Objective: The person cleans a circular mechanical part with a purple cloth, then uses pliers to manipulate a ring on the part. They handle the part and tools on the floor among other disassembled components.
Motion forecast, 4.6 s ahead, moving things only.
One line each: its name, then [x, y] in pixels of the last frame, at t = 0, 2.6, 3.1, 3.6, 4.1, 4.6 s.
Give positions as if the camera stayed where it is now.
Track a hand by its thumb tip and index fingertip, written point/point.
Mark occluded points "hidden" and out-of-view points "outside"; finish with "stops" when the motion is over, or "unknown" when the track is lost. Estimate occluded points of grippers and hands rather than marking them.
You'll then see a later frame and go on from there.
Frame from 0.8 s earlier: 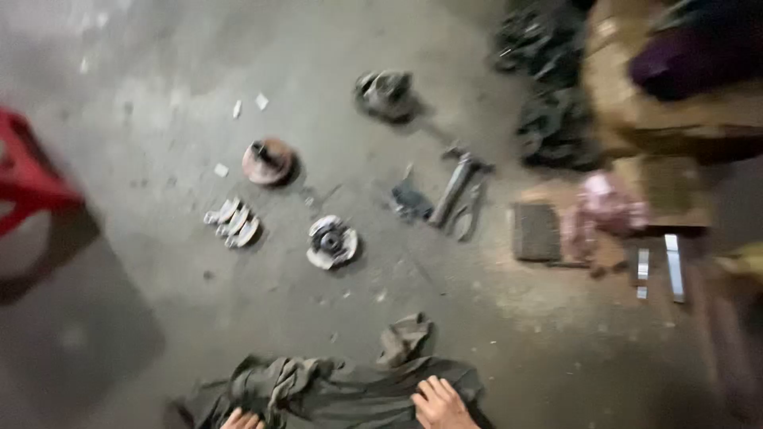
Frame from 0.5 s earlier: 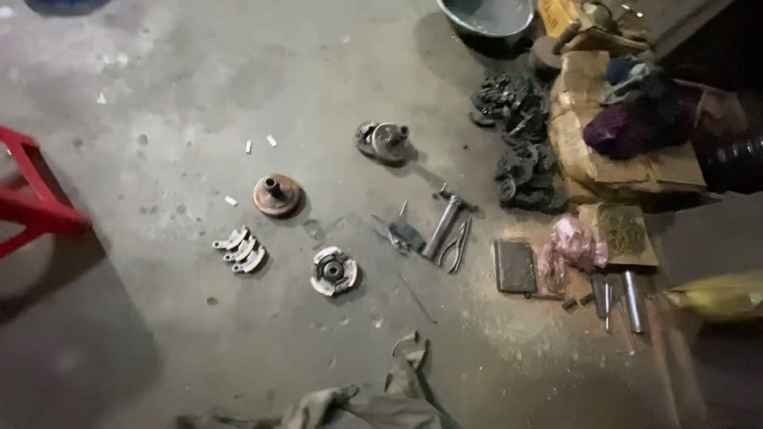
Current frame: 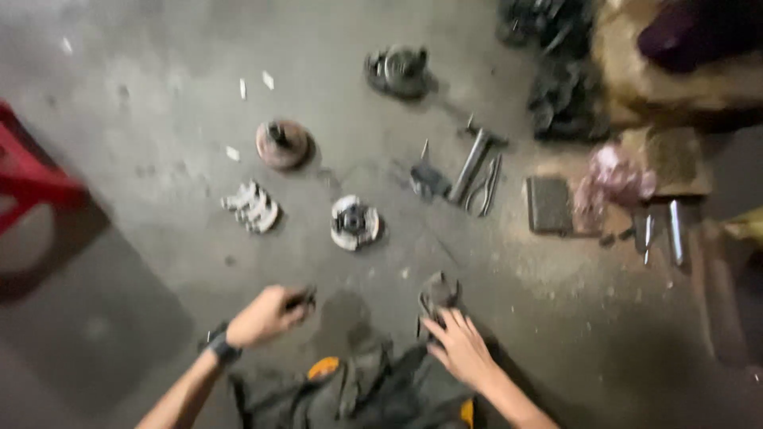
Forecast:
purple cloth: [691, 36] hidden [404, 253] [405, 251] [419, 252] [416, 235]
large grey rag: [364, 384] [366, 362] stops
metal ring plate with tabs: [300, 299] [308, 228] [298, 247] [254, 216] [356, 184] [321, 204]
left hand: [309, 316]/[308, 309] [297, 228]/[294, 223] [283, 236]/[282, 231] [257, 207]/[257, 202] [335, 188]/[341, 185] [309, 200]/[311, 196]

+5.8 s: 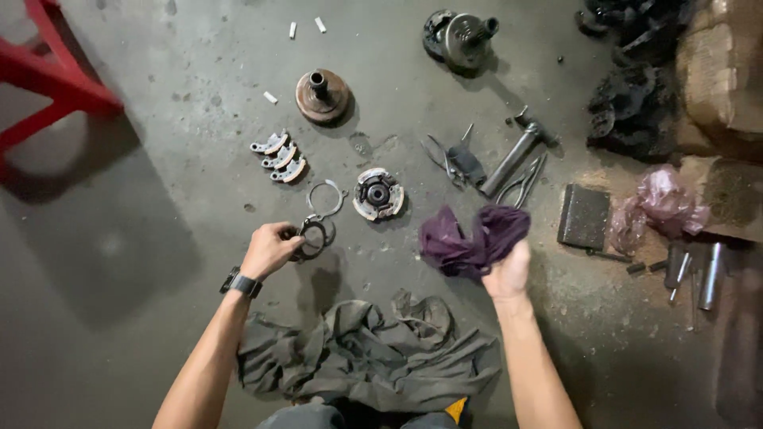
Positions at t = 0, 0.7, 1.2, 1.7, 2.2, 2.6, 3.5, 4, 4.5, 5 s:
purple cloth: [471, 243] [445, 261] [445, 261] [445, 261] [495, 241] [449, 227] [428, 203] [430, 225] stops
large grey rag: [367, 355] [353, 363] [354, 372] [365, 370] stops
metal ring plate with tabs: [309, 238] [361, 216] [368, 213] [376, 210] [374, 202] [402, 222] [402, 217] [403, 221] [400, 216] [395, 215]
left hand: [302, 237]/[299, 236] [350, 218]/[352, 218] [355, 214]/[356, 215] [360, 213]/[362, 211] [358, 202]/[363, 195] [392, 212]/[397, 205] [383, 204]/[386, 194] [389, 213]/[394, 206] [387, 208]/[389, 197] [383, 208]/[386, 197]
right hand: [516, 223]/[495, 212] [382, 356]/[389, 352] [359, 345]/[358, 339] [399, 280]/[415, 258] [513, 246]/[510, 231] [440, 222]/[441, 200] [429, 204]/[425, 195] [419, 221]/[415, 217] [436, 198]/[425, 204] [421, 203]/[418, 201]

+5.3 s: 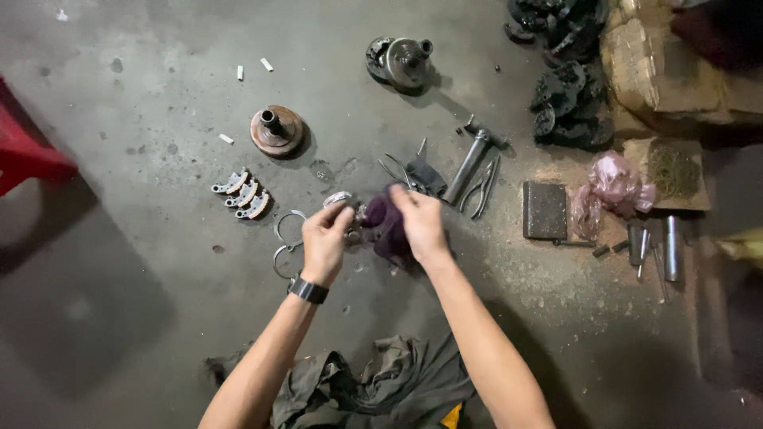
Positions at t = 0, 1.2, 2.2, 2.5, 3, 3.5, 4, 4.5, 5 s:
purple cloth: [389, 224] [391, 233] [393, 227] [383, 241] [385, 243] [387, 238] [391, 234] [404, 229] [392, 231]
metal ring plate with tabs: [361, 222] [374, 232] [355, 219] [360, 225] [363, 221] [371, 229] [380, 239] [357, 218] [377, 222]
left hand: [350, 212]/[350, 202] [366, 226]/[367, 222] [340, 214]/[350, 212] [347, 225]/[354, 221] [345, 222]/[351, 220] [354, 218]/[344, 199] [370, 237]/[376, 233] [345, 215]/[349, 210] [356, 223]/[361, 219]
right hand: [394, 189]/[392, 205] [384, 208]/[387, 208] [419, 198]/[393, 199] [382, 210]/[385, 218] [386, 207]/[388, 219] [391, 217]/[388, 210] [395, 227]/[386, 216] [412, 208]/[411, 204] [391, 209]/[396, 199]

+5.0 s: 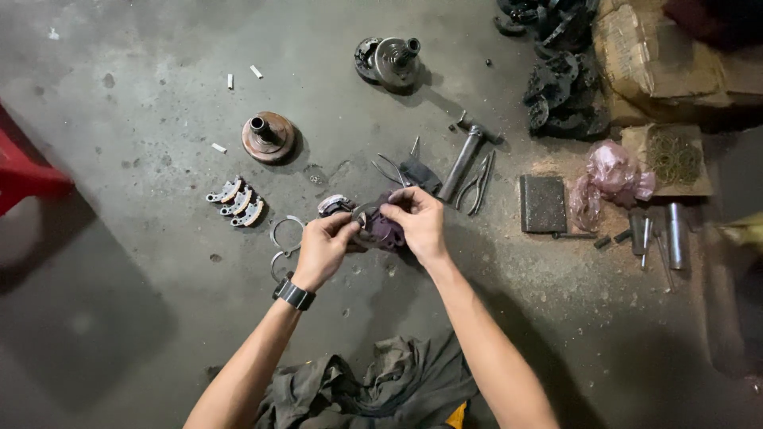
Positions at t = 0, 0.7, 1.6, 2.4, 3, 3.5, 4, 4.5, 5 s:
purple cloth: [390, 230] [389, 236] [386, 233] [381, 242] [378, 238] [384, 230] [382, 228] [392, 226] [395, 244]
metal ring plate with tabs: [374, 222] [373, 224] [369, 213] [357, 216] [344, 193] [368, 219] [366, 216] [352, 206] [337, 218]
left hand: [354, 223]/[359, 219] [359, 223]/[361, 216] [351, 216]/[356, 210] [340, 220]/[342, 211] [327, 207]/[337, 201] [359, 216]/[359, 212] [354, 214]/[358, 211] [334, 209]/[340, 202] [320, 213]/[326, 212]
right hand: [389, 208]/[392, 198] [394, 206]/[388, 207] [398, 206]/[393, 204] [383, 220]/[382, 217] [396, 208]/[385, 205] [391, 208]/[385, 204] [390, 207]/[385, 204] [420, 200]/[409, 202] [412, 254]/[422, 242]

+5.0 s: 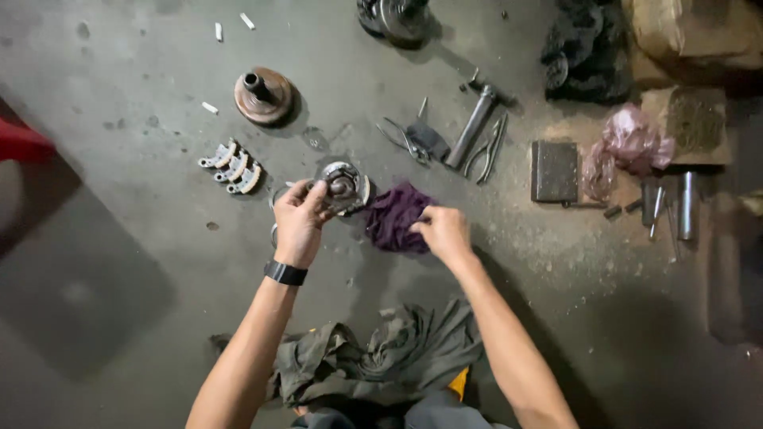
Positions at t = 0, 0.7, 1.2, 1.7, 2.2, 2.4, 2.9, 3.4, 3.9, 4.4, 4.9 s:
purple cloth: [397, 218] [485, 215] [414, 205] [404, 201] [411, 188] [384, 198] [399, 193] [389, 205] [389, 204] [394, 201] [403, 195]
metal ring plate with tabs: [337, 191] [356, 186] [371, 196] [368, 201] [357, 178] [366, 196] [362, 170] [366, 186] [365, 189] [375, 175] [355, 180]
left hand: [320, 186]/[326, 185] [336, 187]/[344, 185] [349, 194]/[357, 191] [351, 198]/[356, 193] [341, 186]/[348, 181] [345, 190]/[352, 185] [357, 190]/[364, 189] [370, 209]/[373, 202] [371, 211]/[373, 206] [360, 203]/[339, 184] [334, 185]/[336, 178]
right hand: [415, 228]/[425, 216] [550, 188]/[532, 191] [435, 178]/[427, 169] [386, 190]/[377, 187] [429, 156]/[413, 168] [391, 176]/[388, 184] [422, 158]/[403, 171] [390, 168]/[387, 180] [388, 174]/[383, 184] [402, 177]/[398, 172] [420, 169]/[409, 157]

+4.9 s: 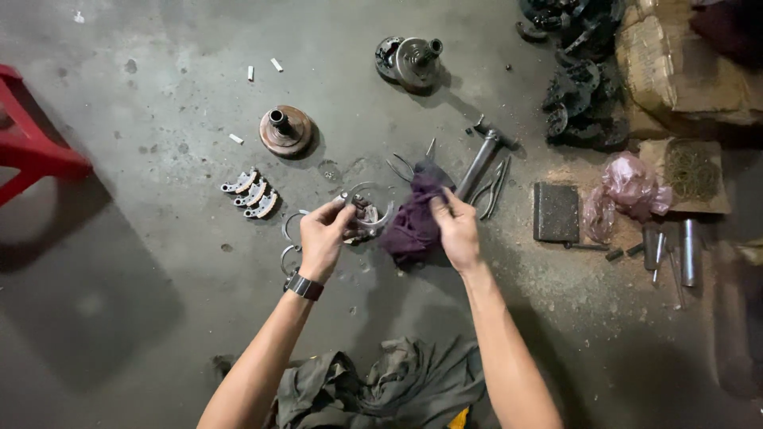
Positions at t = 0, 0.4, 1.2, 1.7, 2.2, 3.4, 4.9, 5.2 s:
purple cloth: [415, 220] [408, 221] [413, 223] [402, 231] [390, 237] [424, 235] [409, 227] [418, 233]
metal ring plate with tabs: [370, 205] [391, 227] [383, 212] [367, 214] [386, 238] [364, 211] [384, 184] [384, 184]
metal ring plate with tabs: [297, 261] [297, 261] [297, 261] [297, 261] [297, 261] [297, 261] [287, 257] [328, 242]
left hand: [350, 209]/[352, 202] [370, 227]/[367, 218] [374, 220]/[373, 225] [359, 227]/[370, 228] [372, 235]/[368, 225] [356, 223]/[356, 215] [280, 255]/[267, 250] [313, 243]/[313, 238]
right hand: [432, 197]/[421, 185] [432, 179]/[427, 194] [425, 192]/[420, 209] [408, 210]/[400, 206] [399, 215]/[408, 217] [458, 211]/[454, 223] [443, 227]/[445, 217] [447, 227]/[439, 211]

